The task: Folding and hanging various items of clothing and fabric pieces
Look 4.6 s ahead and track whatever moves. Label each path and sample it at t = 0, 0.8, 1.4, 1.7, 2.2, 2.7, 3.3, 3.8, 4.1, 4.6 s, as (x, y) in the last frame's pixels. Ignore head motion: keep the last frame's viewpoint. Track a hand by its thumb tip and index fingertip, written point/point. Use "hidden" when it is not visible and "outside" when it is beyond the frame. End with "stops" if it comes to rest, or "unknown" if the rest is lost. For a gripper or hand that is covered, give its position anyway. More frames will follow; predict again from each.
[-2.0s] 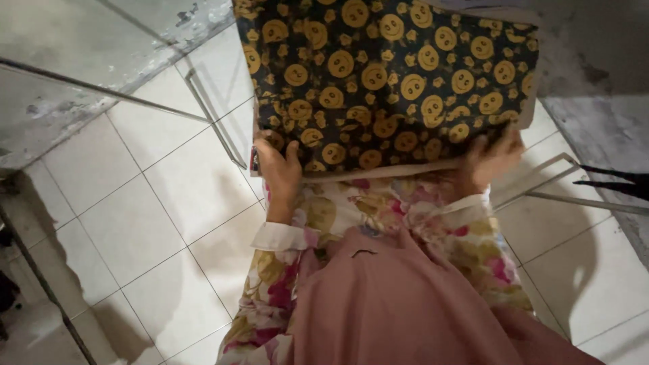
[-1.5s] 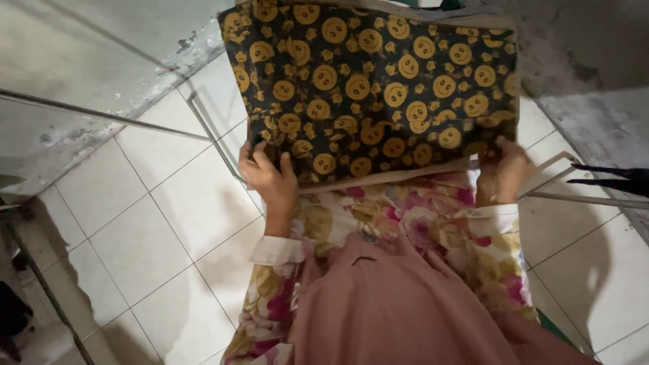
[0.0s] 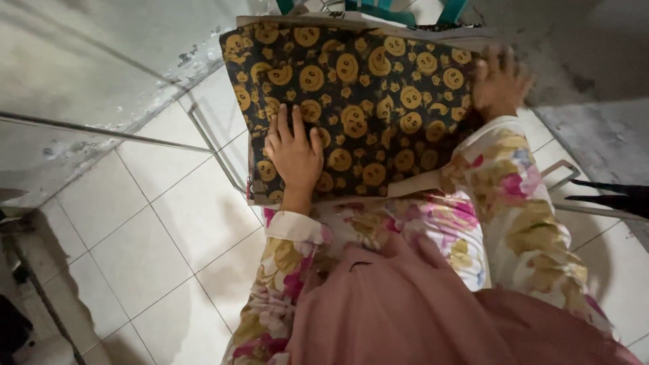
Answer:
black shorts with yellow smiley print: (363, 112) (370, 104) (369, 104) (373, 103) (377, 105) (371, 106) stops
left hand: (314, 128)/(295, 107) (299, 151)/(281, 135) (312, 155)/(310, 133) (324, 149)/(309, 125) (350, 90)/(342, 59) (334, 63)/(316, 35) (324, 60)/(305, 32) (349, 115)/(336, 88) (301, 159)/(288, 134) (307, 108)/(289, 80)
right hand: (476, 63)/(487, 46) (431, 125)/(452, 109) (468, 134)/(484, 121) (500, 145)/(503, 142) (513, 122)/(517, 122) (492, 108)/(512, 103) (435, 55)/(435, 40) (360, 146)/(361, 114) (456, 125)/(483, 100) (397, 98)/(392, 71)

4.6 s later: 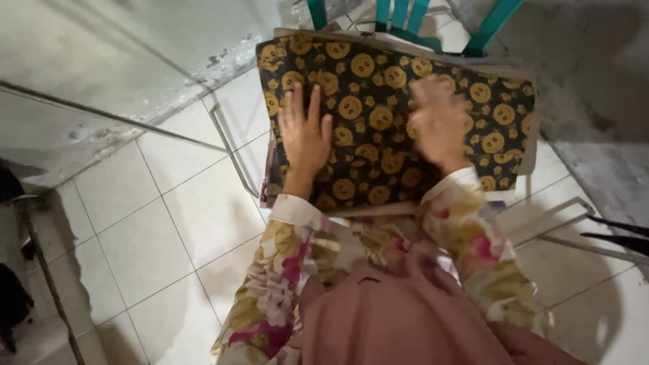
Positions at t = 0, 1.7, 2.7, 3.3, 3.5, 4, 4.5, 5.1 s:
black shorts with yellow smiley print: (390, 120) (396, 92) (408, 130) (412, 126) (412, 124) (414, 127) (397, 128) (399, 130)
left hand: (329, 114)/(315, 86) (215, 140)/(220, 144) (311, 146)/(307, 114) (299, 139)/(287, 119) (343, 142)/(340, 123) (296, 123)/(335, 115) (327, 138)/(321, 128) (329, 138)/(321, 133)
right hand: (416, 113)/(414, 87) (564, 111)/(580, 102) (528, 158)/(533, 157) (531, 167)/(541, 166) (537, 161)/(544, 166) (420, 154)/(419, 153) (453, 73)/(457, 54) (499, 127)/(525, 110)

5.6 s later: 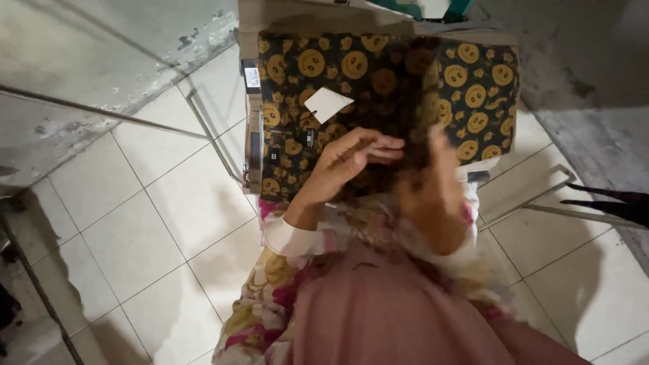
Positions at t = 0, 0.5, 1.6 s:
black shorts with yellow smiley print: (387, 109) (385, 114) (371, 112)
left hand: (365, 151)/(380, 145) (334, 126)/(323, 93) (333, 96)/(320, 66)
right hand: (406, 175)/(436, 130) (526, 97)/(543, 87) (428, 98)/(444, 73)

